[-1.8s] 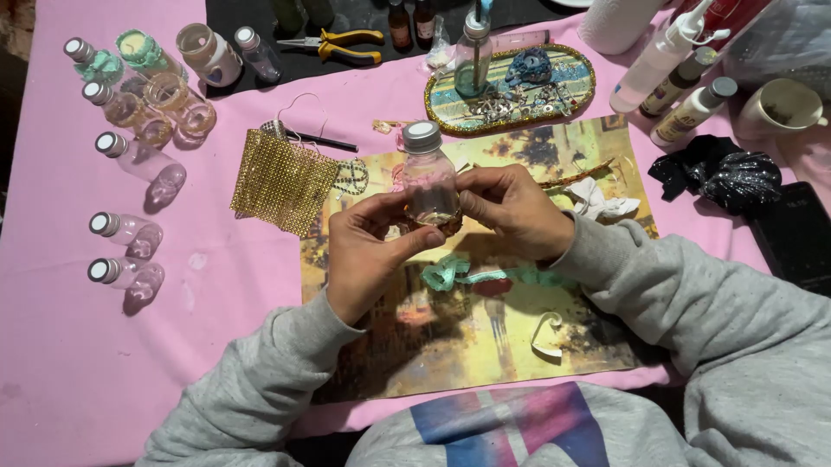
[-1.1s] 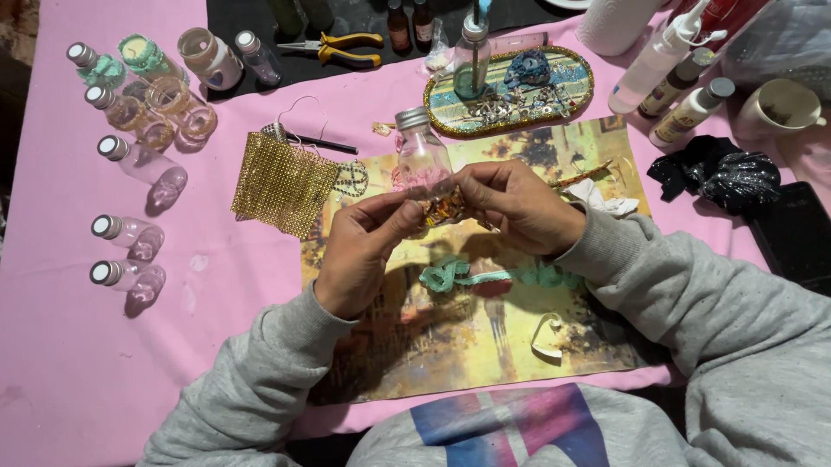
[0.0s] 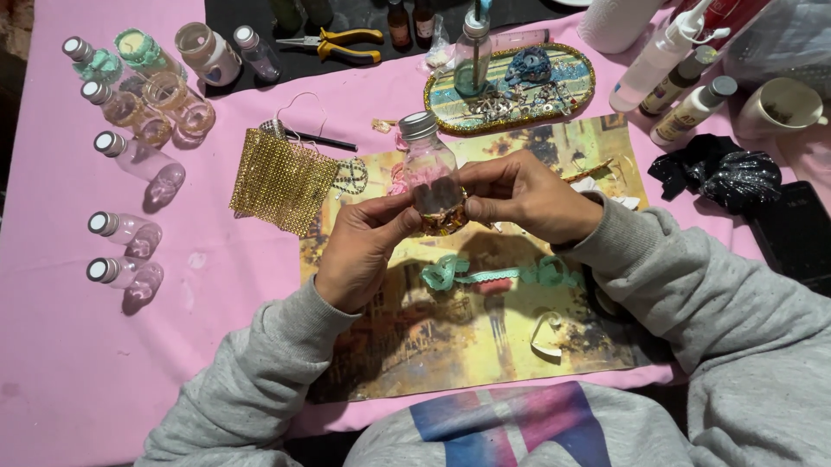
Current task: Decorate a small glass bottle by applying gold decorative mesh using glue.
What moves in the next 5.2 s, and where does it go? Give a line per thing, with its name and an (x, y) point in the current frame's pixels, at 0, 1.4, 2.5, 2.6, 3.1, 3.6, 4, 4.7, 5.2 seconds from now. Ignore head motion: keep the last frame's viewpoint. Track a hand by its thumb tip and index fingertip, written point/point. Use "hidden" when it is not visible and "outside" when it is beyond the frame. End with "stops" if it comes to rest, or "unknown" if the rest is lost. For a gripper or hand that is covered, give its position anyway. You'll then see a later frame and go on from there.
small clear bottle with silver cap and gold trim: (431, 175) (444, 200) (442, 199) (442, 199) (435, 182) (429, 181) (419, 182) (405, 171) (399, 168)
left hand: (417, 215)/(430, 194) (422, 237)/(428, 207) (421, 236)/(426, 207) (421, 237)/(425, 208) (416, 222)/(427, 198) (435, 245)/(425, 197) (434, 236)/(430, 204) (424, 225)/(422, 195) (412, 214)/(417, 189)
right hand: (465, 213)/(441, 189) (476, 238)/(445, 203) (474, 238)/(444, 206) (473, 238)/(443, 204) (466, 227)/(441, 198) (461, 229)/(440, 196) (471, 200)/(457, 184) (485, 207)/(489, 175) (467, 250)/(466, 216)

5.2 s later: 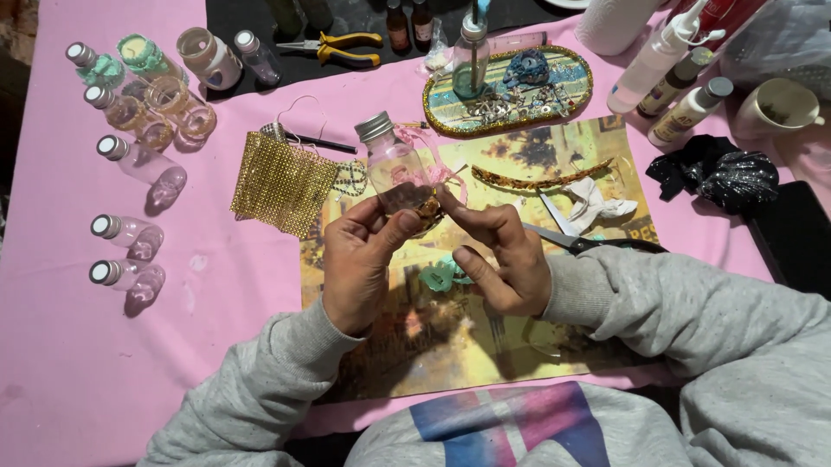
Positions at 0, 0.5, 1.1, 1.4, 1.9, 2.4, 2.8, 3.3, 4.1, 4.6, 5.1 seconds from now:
small clear bottle with silver cap and gold trim: (396, 173) (416, 222) (443, 243) (440, 227) (430, 196) (422, 163) stops
left hand: (409, 217)/(414, 193) (440, 265)/(411, 201) (445, 276)/(423, 200) (444, 270)/(423, 196) (432, 242)/(428, 191) (424, 218)/(426, 169) (413, 204)/(419, 174) (414, 196)/(426, 182) (411, 205)/(424, 190) stops
right hand: (465, 253)/(463, 219) (462, 252)/(457, 199) (474, 256)/(460, 205) (469, 246)/(456, 200) (454, 236)/(441, 188) (444, 207)/(432, 174) (446, 196)/(433, 170) (454, 193)/(437, 179) (451, 198)/(433, 185) stops

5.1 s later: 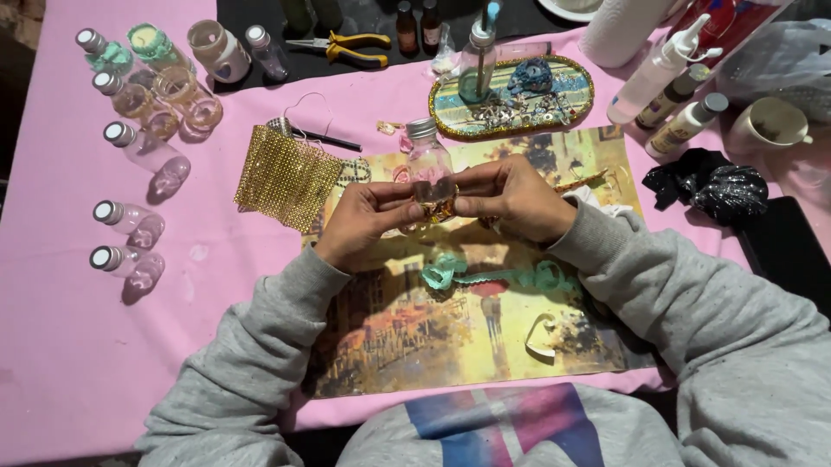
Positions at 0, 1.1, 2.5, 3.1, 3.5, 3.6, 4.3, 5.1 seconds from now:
left hand: (419, 210)/(431, 189) (419, 211)/(431, 189) (421, 209)/(431, 189) (419, 209)/(430, 191) (420, 208)/(432, 192) (419, 209)/(431, 191) (421, 210)/(432, 192) (425, 226)/(431, 192)

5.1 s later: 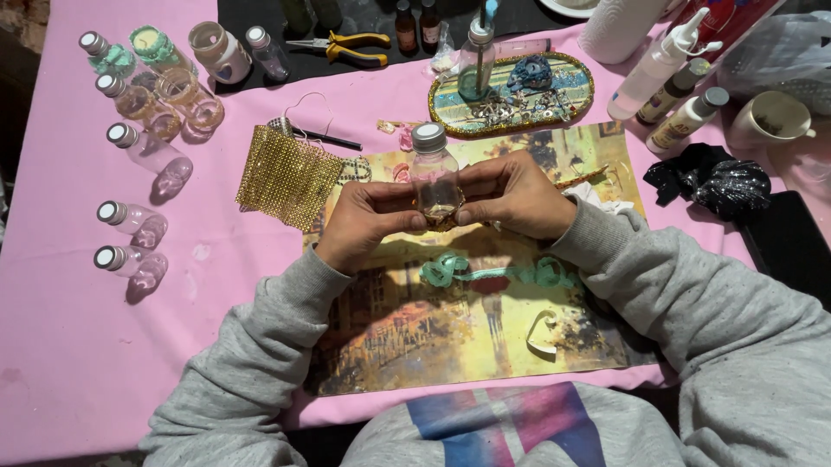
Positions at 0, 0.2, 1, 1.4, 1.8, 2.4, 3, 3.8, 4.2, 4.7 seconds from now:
small clear bottle with silver cap and gold trim: (435, 176) (435, 175) (436, 174) (434, 174) (434, 174) (433, 174) (439, 179) (469, 170) (444, 178) (444, 186)
left hand: (424, 224)/(430, 190) (423, 223)/(430, 189) (422, 218)/(430, 188) (422, 219)/(430, 190) (421, 219)/(431, 189) (421, 217)/(429, 185) (426, 227)/(432, 184) (429, 236)/(417, 237) (438, 232)/(422, 176) (427, 228)/(419, 183)
right hand: (461, 215)/(442, 183) (461, 213)/(443, 183) (461, 213)/(442, 182) (461, 213)/(442, 182) (461, 212)/(441, 183) (460, 213)/(441, 180) (464, 218)/(440, 179) (490, 207)/(458, 166) (466, 216)/(454, 159) (466, 227)/(454, 165)

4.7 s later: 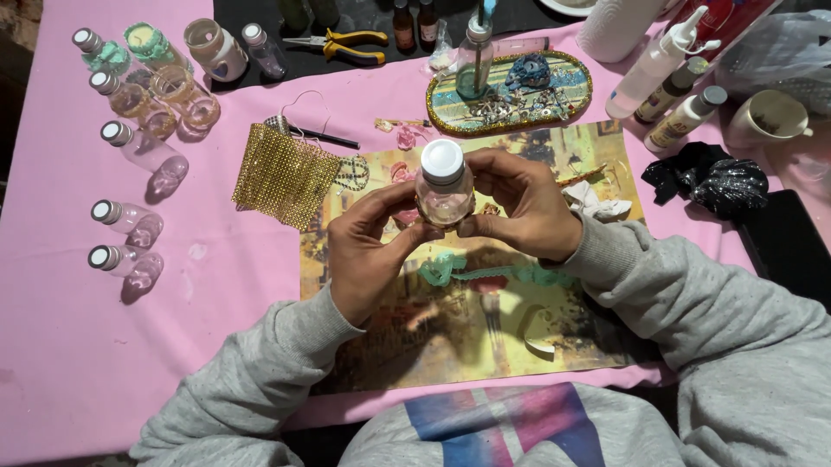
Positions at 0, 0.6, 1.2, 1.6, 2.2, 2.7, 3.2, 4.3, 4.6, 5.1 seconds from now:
small clear bottle with silver cap and gold trim: (444, 185) (447, 181) (447, 190) (443, 192) (443, 196) (442, 192) (449, 186) (411, 238) (410, 230) (408, 225)
left hand: (427, 228)/(419, 183) (433, 230)/(429, 187) (432, 239)/(436, 188) (429, 240)/(436, 188) (428, 239)/(438, 190) (429, 238)/(437, 190) (431, 230)/(416, 170) (447, 282)/(434, 186) (452, 276)/(436, 182) (453, 263)/(425, 183)
right hand: (467, 227)/(454, 164) (467, 232)/(451, 175) (470, 242)/(446, 181) (466, 246)/(444, 186) (464, 248)/(441, 186) (462, 248)/(442, 188) (461, 246)/(457, 171) (477, 284)/(491, 233) (478, 258)/(481, 236) (502, 233)/(469, 234)

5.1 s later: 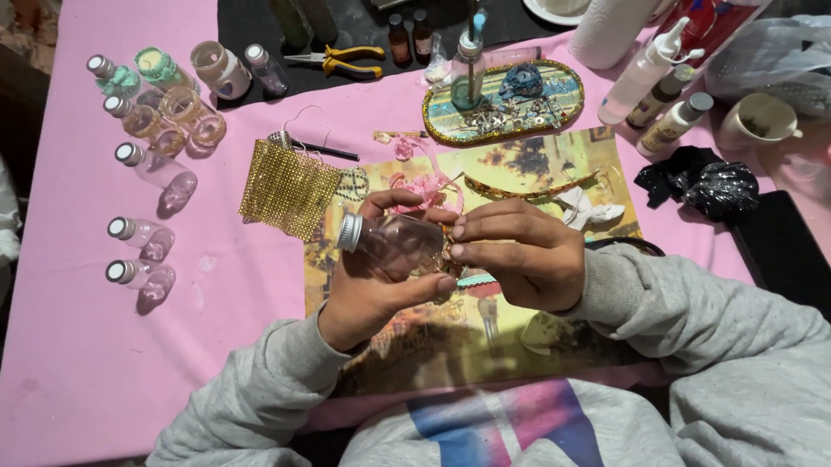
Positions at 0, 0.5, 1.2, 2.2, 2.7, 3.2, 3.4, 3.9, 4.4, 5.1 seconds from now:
small clear bottle with silver cap and gold trim: (400, 244) (400, 234) (400, 227) (406, 232) (405, 240) (412, 244) (413, 239) (397, 245) (394, 256) (387, 194)
left hand: (446, 281)/(417, 201) (447, 267)/(418, 192) (445, 265)/(426, 193) (452, 266)/(420, 186) (459, 278)/(420, 195) (461, 288)/(432, 205) (458, 283)/(437, 200) (452, 280)/(416, 212) (458, 283)/(412, 222) (445, 224)/(419, 199)
right hand: (495, 251)/(460, 253) (489, 246)/(459, 245) (482, 250)/(460, 237) (492, 246)/(468, 226) (481, 255)/(485, 212) (507, 225)/(501, 196) (502, 232)/(494, 203) (518, 219)/(519, 190) (499, 253)/(493, 220) (580, 257)/(578, 229)

